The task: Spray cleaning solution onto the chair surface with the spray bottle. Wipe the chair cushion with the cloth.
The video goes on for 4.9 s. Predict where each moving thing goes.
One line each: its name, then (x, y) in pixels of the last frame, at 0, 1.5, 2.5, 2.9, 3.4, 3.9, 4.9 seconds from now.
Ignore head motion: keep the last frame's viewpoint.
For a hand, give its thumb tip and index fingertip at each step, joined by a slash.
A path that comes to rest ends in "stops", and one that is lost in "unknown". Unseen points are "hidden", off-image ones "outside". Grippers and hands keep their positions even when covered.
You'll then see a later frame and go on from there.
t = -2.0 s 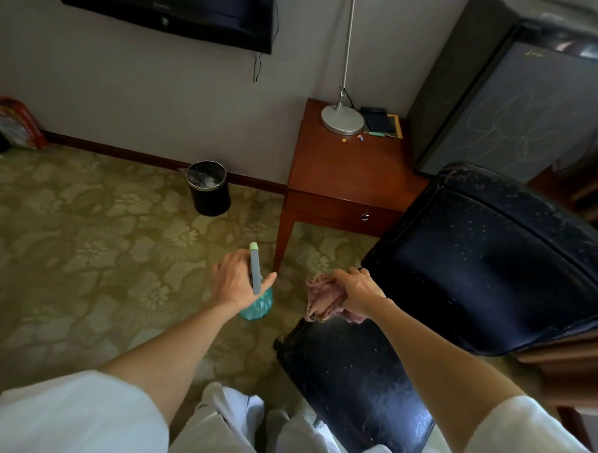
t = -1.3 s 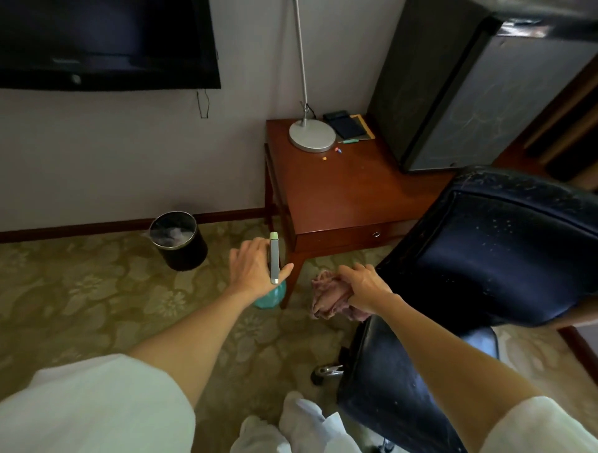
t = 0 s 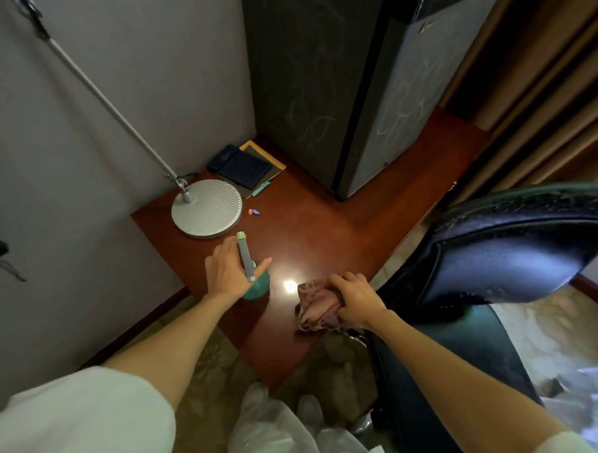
green spray bottle: (253, 277) (243, 270) stops
pink cloth: (318, 306) (355, 389) outside (499, 443) (517, 429) outside outside
left hand: (271, 261)/(241, 246) (277, 331)/(239, 298) outside outside/(491, 409) (516, 444)/(505, 403) outside/(574, 432) outside/(522, 442)
right hand: (341, 304)/(328, 280) (373, 400)/(372, 362) outside outside/(498, 415) (524, 444)/(511, 404) outside/(584, 431) outside/(529, 435)

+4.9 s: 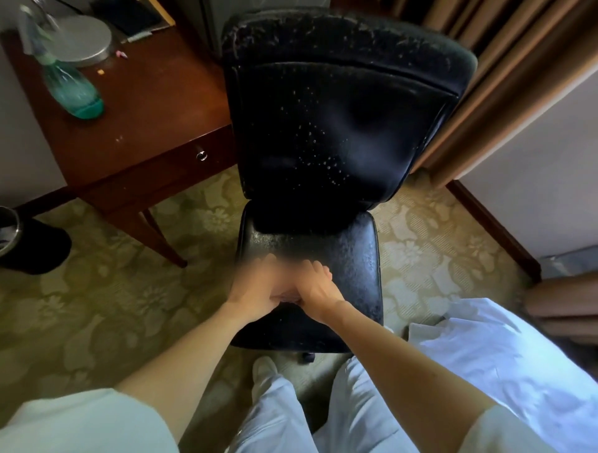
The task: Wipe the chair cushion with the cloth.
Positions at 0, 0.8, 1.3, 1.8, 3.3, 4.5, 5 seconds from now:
pink cloth: (289, 284) (307, 271) (299, 270) (304, 279) (357, 306) (265, 252) (253, 229)
left hand: (277, 300)/(281, 270) (300, 288)/(300, 267) (293, 284)/(289, 260) (302, 291)/(298, 271) (351, 324)/(350, 306) (254, 260)/(253, 240) (244, 237)/(241, 221)
right hand: (298, 297)/(286, 263) (318, 278)/(303, 256) (312, 282)/(300, 260) (313, 286)/(303, 271) (366, 313)/(353, 300) (272, 254)/(260, 240) (259, 231)/(250, 218)

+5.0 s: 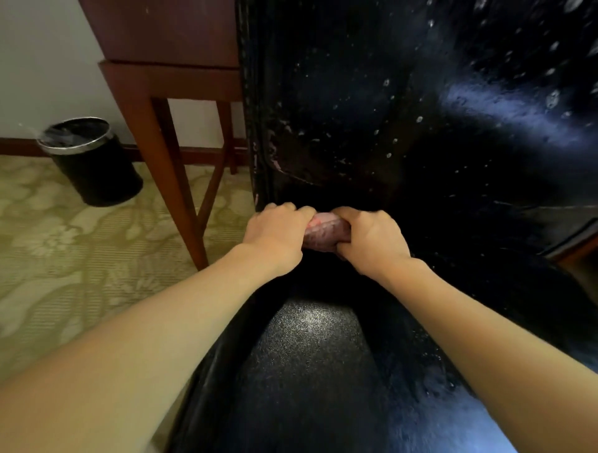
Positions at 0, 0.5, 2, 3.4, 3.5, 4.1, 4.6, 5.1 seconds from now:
pink cloth: (325, 232) (321, 260) (251, 315) (310, 233) (317, 231) (338, 364) outside (438, 392)
left hand: (297, 239)/(311, 205) (280, 275)/(304, 228) (214, 345)/(236, 284) (275, 246)/(290, 214) (285, 243)/(299, 211) (286, 377)/(321, 310) outside (390, 401)/(414, 335)
right hand: (336, 241)/(331, 207) (325, 278)/(323, 233) (272, 330)/(252, 280) (317, 240)/(311, 212) (327, 239)/(319, 211) (346, 391)/(348, 323) outside (455, 418)/(439, 344)

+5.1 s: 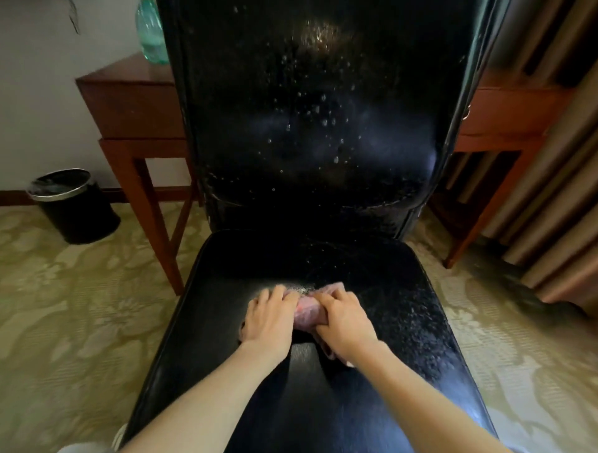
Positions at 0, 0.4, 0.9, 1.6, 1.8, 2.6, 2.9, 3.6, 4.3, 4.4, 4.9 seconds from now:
pink cloth: (309, 312) (318, 240) (324, 265) (356, 409) (356, 400) (370, 241) (383, 270) (414, 410) (418, 263) (409, 257) (412, 337)
left hand: (282, 319)/(296, 283) (298, 241)/(305, 228) (302, 267)/(312, 251) (323, 418)/(338, 366) (324, 407)/(342, 360) (348, 246)/(353, 228) (359, 273)/(368, 254) (370, 412)/(394, 367) (395, 255)/(401, 245) (388, 254)/(393, 241) (380, 343)/(395, 310)
right hand: (317, 323)/(313, 289) (324, 246)/(325, 233) (329, 273)/(326, 248) (366, 427)/(362, 369) (366, 416)/(364, 366) (374, 245)/(376, 235) (388, 279)/(385, 257) (419, 427)/(414, 373) (421, 269)/(422, 257) (412, 263)/(412, 253) (422, 353)/(417, 318)

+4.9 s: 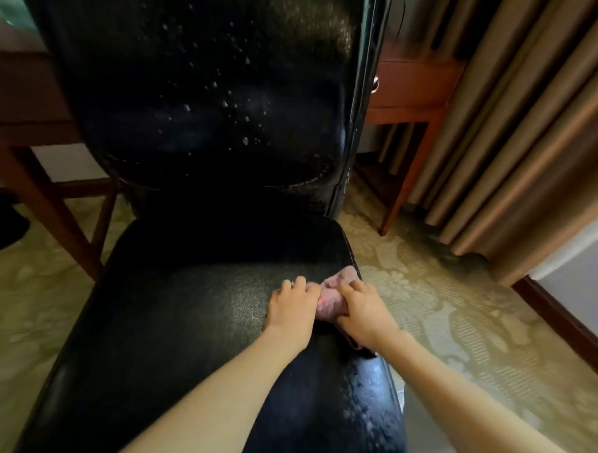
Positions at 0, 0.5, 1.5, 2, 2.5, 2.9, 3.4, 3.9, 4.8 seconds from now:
pink cloth: (330, 301) (315, 352) (307, 243) (303, 376) (289, 354) (297, 242) (280, 238) (205, 443) (33, 408)
left hand: (300, 312)/(313, 279) (281, 367)/(297, 325) (284, 244)/(295, 226) (265, 381)/(286, 338) (257, 358)/(272, 319) (272, 239)/(284, 221) (253, 247)/(267, 216) outside/(180, 440) outside/(11, 376)
right hand: (338, 314)/(336, 283) (325, 365)/(320, 325) (313, 253)/(312, 235) (309, 397)/(303, 347) (298, 366)/(294, 324) (303, 251)/(305, 229) (291, 249)/(288, 227) outside/(216, 413) (47, 416)/(48, 364)

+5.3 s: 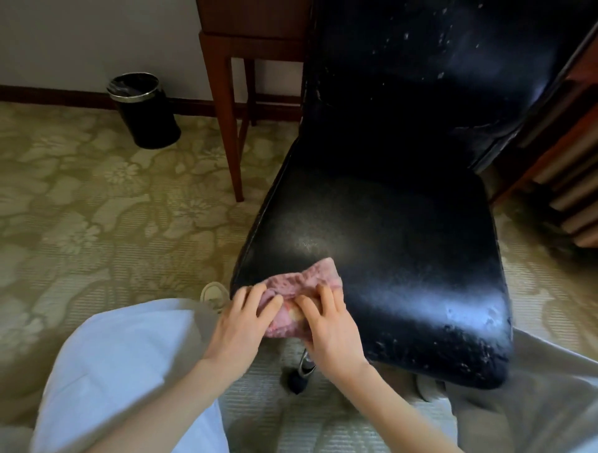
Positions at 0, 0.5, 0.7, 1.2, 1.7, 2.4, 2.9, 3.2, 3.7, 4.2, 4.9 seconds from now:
pink cloth: (292, 302) (394, 355) (378, 346) (244, 295) (321, 331) (374, 344) (249, 298) (297, 311) (496, 355) (499, 332) (497, 285)
left hand: (250, 344)/(272, 301) (349, 395)/(378, 354) (328, 381)/(360, 342) (194, 315)/(234, 286) (280, 335)/(307, 320) (327, 359)/(356, 335) (206, 316)/(239, 286) (252, 326)/(283, 297) (449, 360)/(473, 341) (460, 341)/(483, 309) (468, 282)/(487, 258)
right hand: (298, 342)/(298, 303) (418, 400)/(411, 355) (397, 383)/(391, 342) (250, 317)/(253, 300) (329, 360)/(329, 333) (393, 367)/(387, 338) (261, 321)/(259, 297) (307, 341)/(311, 306) (498, 383)/(501, 341) (520, 353)/(505, 319) (509, 298)/(501, 269)

